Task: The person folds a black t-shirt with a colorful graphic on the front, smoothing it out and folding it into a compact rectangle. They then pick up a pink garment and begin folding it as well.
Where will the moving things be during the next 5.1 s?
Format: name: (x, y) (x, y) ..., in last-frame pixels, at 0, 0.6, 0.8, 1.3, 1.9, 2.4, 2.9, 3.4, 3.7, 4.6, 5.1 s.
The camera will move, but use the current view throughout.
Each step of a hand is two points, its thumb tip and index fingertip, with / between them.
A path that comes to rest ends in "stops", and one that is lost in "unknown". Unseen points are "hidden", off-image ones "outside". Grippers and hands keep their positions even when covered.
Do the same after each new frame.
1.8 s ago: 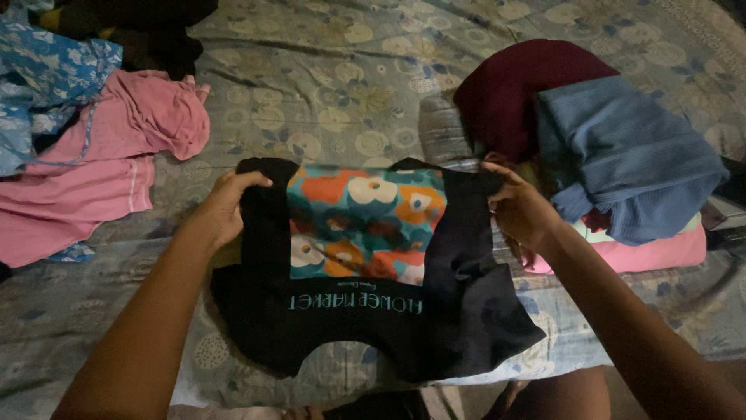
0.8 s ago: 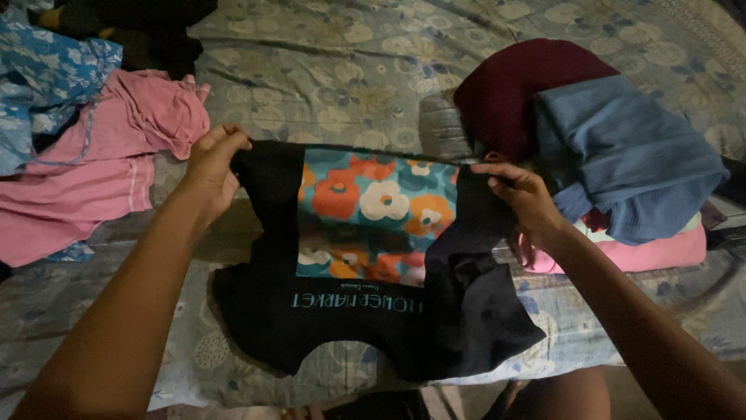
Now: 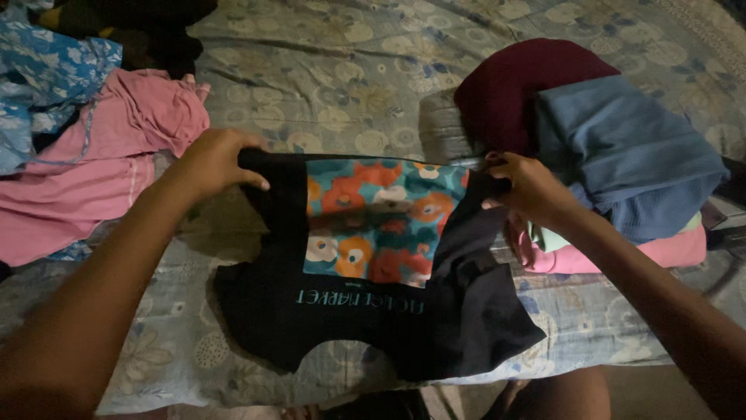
black t-shirt with floral graphic: (371, 264) (372, 280) (369, 258) (335, 38) (364, 212) (372, 222) (368, 211) (369, 208) (369, 203) (372, 225) (374, 224)
left hand: (270, 184)/(271, 148) (259, 211)/(254, 226) (250, 154)/(261, 167) (211, 103)/(202, 72) (252, 323)/(255, 312) (281, 262)/(262, 239) (287, 216)/(273, 194) (304, 298)/(319, 258) (286, 284)/(303, 271) (290, 308)/(285, 299) (381, 308)/(362, 259)
right hand: (482, 207)/(484, 176) (463, 234)/(461, 249) (465, 173)/(452, 182) (487, 95)/(482, 80) (482, 269)/(481, 263) (460, 243)/(475, 218) (469, 223)/(476, 191) (432, 299)/(427, 242) (469, 272)/(448, 254) (487, 318)/(476, 311) (388, 296)/(393, 255)

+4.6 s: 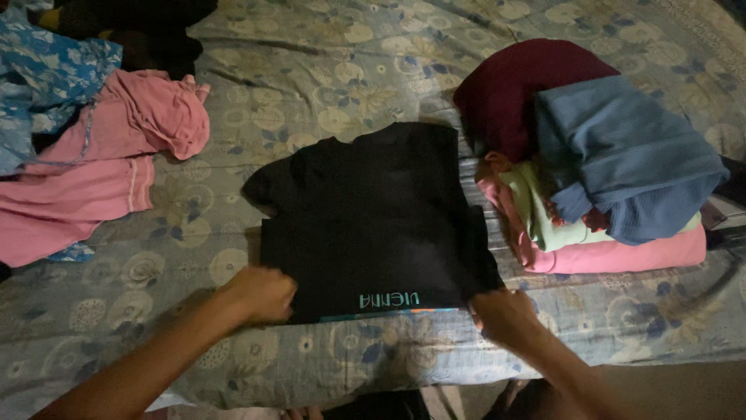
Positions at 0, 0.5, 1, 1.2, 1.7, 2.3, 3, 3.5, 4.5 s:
black t-shirt with floral graphic: (371, 224) (373, 223) (371, 222) (371, 223) (372, 225) (371, 218) (371, 220) (381, 241) (385, 247)
left hand: (288, 308)/(284, 298) (380, 308)/(360, 259) (333, 285)/(313, 239) (325, 265)/(299, 226) (364, 289)/(351, 249) (365, 291)/(351, 251) (293, 263)/(256, 257) (278, 313)/(258, 313) (289, 194)/(281, 181)
right hand: (485, 317)/(474, 310) (386, 295)/(392, 254) (458, 241)/(468, 223) (460, 216)/(482, 198) (462, 166)/(438, 188) (475, 146)/(478, 127) (460, 223)/(496, 199) (489, 285)/(491, 253) (464, 254)/(467, 216)

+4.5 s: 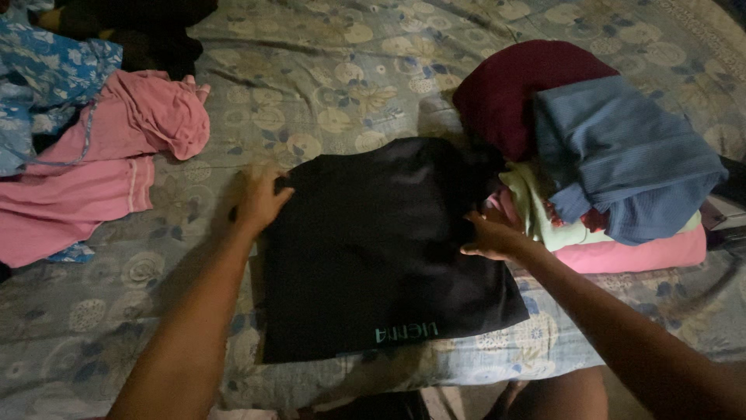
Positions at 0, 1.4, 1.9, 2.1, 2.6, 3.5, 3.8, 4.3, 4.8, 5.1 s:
black t-shirt with floral graphic: (385, 247) (383, 247) (381, 247) (381, 247) (383, 247) (411, 242) (413, 242) (412, 247) stops
left hand: (289, 195)/(280, 181) (261, 206)/(255, 207) (255, 217)/(239, 231) (271, 229)/(251, 241) (286, 228)/(271, 226) (342, 263)/(339, 239) (344, 230)/(337, 210) (349, 186)/(350, 169) (357, 171)/(357, 158) (363, 166)/(361, 158)
right hand: (464, 255)/(466, 216) (457, 254)/(466, 216) (461, 245)/(489, 205) (451, 247)/(457, 214) (289, 325)/(304, 301) (376, 297)/(399, 249) (395, 307)/(409, 250) (410, 221)/(409, 203) (379, 205)/(365, 190) (379, 194)/(378, 182)

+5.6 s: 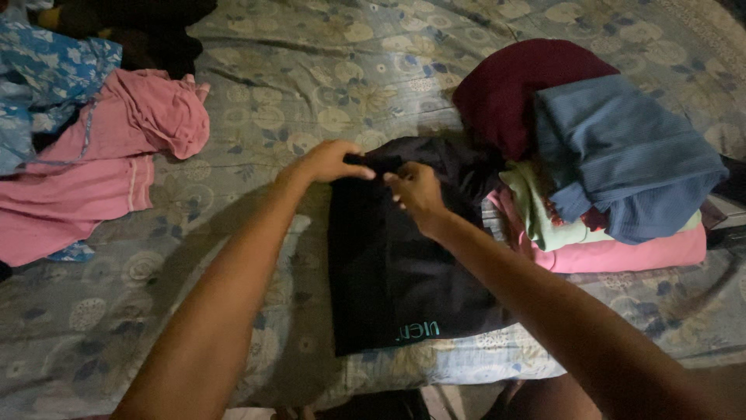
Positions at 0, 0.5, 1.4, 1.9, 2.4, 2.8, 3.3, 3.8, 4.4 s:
left hand: (365, 178)/(355, 166) (331, 153)/(322, 133) (362, 255)/(352, 202) (362, 258)/(354, 195) (371, 245)/(360, 193) (344, 190)/(355, 177) (364, 211)/(358, 162) (359, 206)/(359, 165) (343, 177)/(343, 154)
right hand: (387, 176)/(393, 184) (410, 173)/(416, 174) (404, 211)/(399, 206) (384, 208)/(393, 192) (425, 212)/(433, 206) (390, 197)/(393, 197) (407, 208)/(437, 202) (407, 210)/(426, 197) (341, 266)/(345, 212)

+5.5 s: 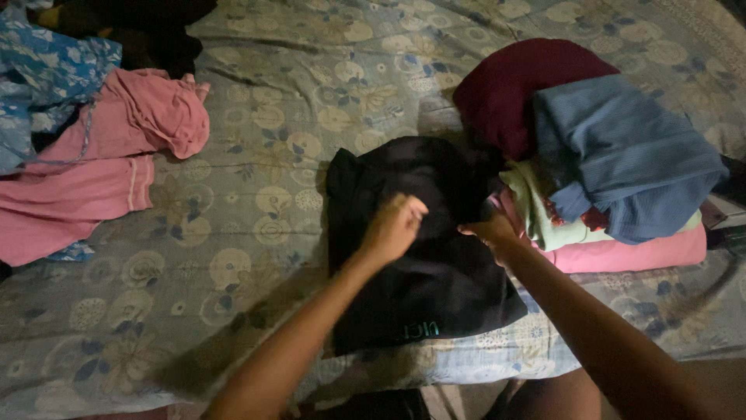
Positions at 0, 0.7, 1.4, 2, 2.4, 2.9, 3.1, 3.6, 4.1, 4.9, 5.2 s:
black t-shirt with floral graphic: (420, 245) (405, 243) (385, 240) (395, 244) (395, 245) (394, 246) (396, 249) (395, 247) (395, 253) (395, 252) (397, 258)
left hand: (419, 219)/(421, 209) (455, 244)/(439, 230) (444, 308)/(428, 242) (438, 312)/(444, 282) (422, 255)/(422, 222) (429, 260)/(422, 228) (392, 215)/(387, 206) (356, 205)/(339, 198) (366, 193)/(342, 189) (347, 200)/(338, 184) (340, 223)/(347, 208)
right hand: (459, 229)/(482, 211) (426, 224)/(417, 205) (385, 204)/(393, 181) (433, 218)/(428, 218) (430, 181)/(434, 181) (392, 201)/(402, 174) (419, 173)/(428, 167) (419, 191)/(426, 196) (419, 207)/(414, 189) (430, 199)/(429, 187) (441, 228)/(444, 200)

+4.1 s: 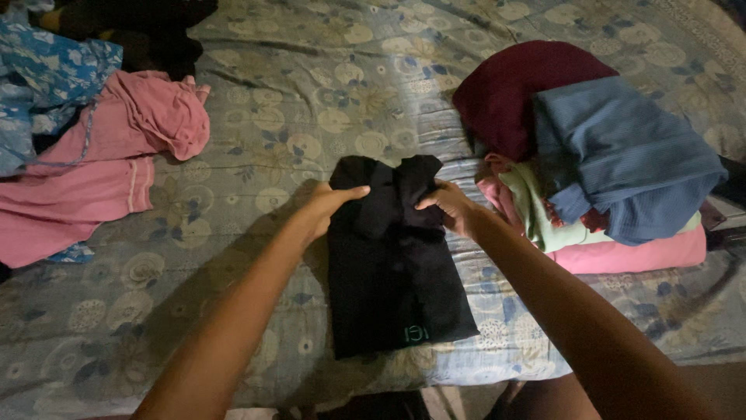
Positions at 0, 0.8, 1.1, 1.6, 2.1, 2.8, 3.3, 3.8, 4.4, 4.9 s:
black t-shirt with floral graphic: (394, 252) (394, 251) (396, 257) (402, 289) (399, 293) (399, 292) (402, 291) (402, 291) (403, 271) (394, 278)
left hand: (365, 192)/(340, 189) (345, 199)/(336, 183) (338, 222)/(345, 207) (317, 289)/(354, 268) (327, 315)/(370, 308) (340, 346)/(354, 342) (342, 258)/(338, 254) (333, 240)/(328, 245) (350, 240)/(343, 247) (354, 278)/(345, 244)
right hand: (417, 206)/(412, 188) (429, 198)/(428, 186) (440, 226)/(442, 199) (451, 285)/(444, 260) (462, 297)/(442, 291) (473, 306)/(451, 308) (489, 274)/(484, 281) (446, 231)/(447, 242) (454, 236)/(465, 249) (433, 276)/(433, 257)

